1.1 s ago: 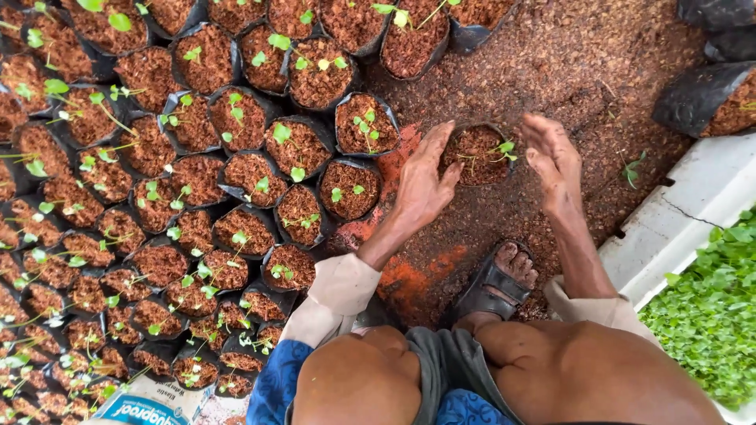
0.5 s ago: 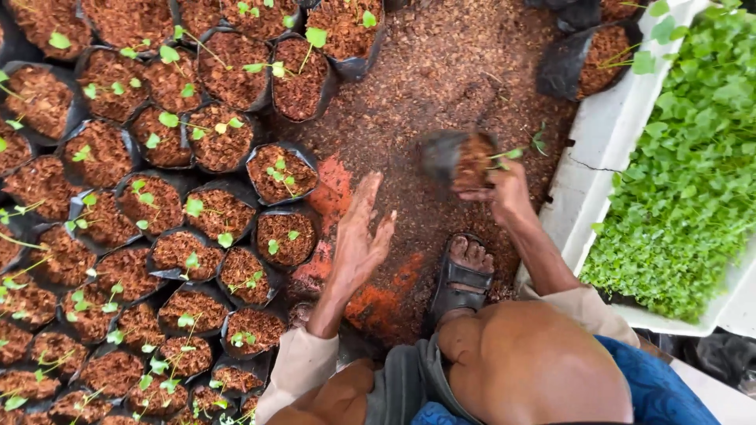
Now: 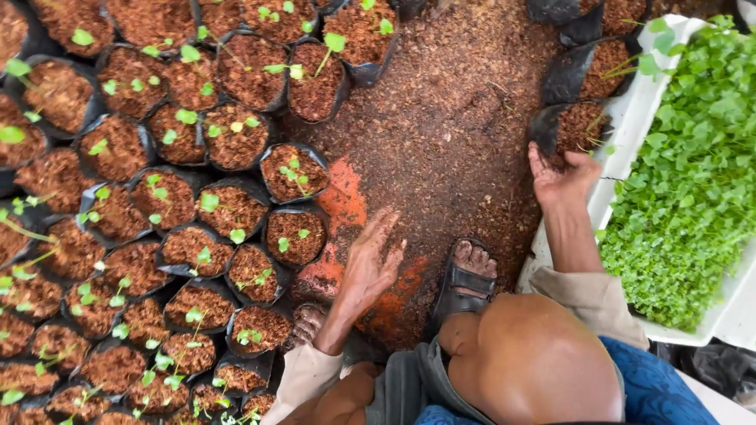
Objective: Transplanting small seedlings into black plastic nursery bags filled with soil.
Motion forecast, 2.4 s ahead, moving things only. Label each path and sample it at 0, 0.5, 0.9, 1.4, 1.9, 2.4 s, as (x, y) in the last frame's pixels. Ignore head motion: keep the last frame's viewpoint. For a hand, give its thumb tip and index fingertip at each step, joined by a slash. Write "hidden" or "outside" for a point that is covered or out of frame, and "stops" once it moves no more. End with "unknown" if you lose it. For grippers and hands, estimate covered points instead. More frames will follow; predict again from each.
black nursery bag with two-leaf seedling: (360, 37) (360, 37) (364, 31) (392, 117) (388, 186) (393, 190)
left hand: (397, 246)/(393, 208) (392, 262)/(387, 227) (384, 261)/(377, 228) (373, 231)/(363, 192) (369, 196)/(357, 166) (371, 198)/(361, 165)
right hand: (569, 158)/(563, 160) (422, 58)/(416, 60) (397, 47)/(393, 38) (432, 125)/(417, 105) (412, 182)/(391, 146) (435, 184)/(417, 151)

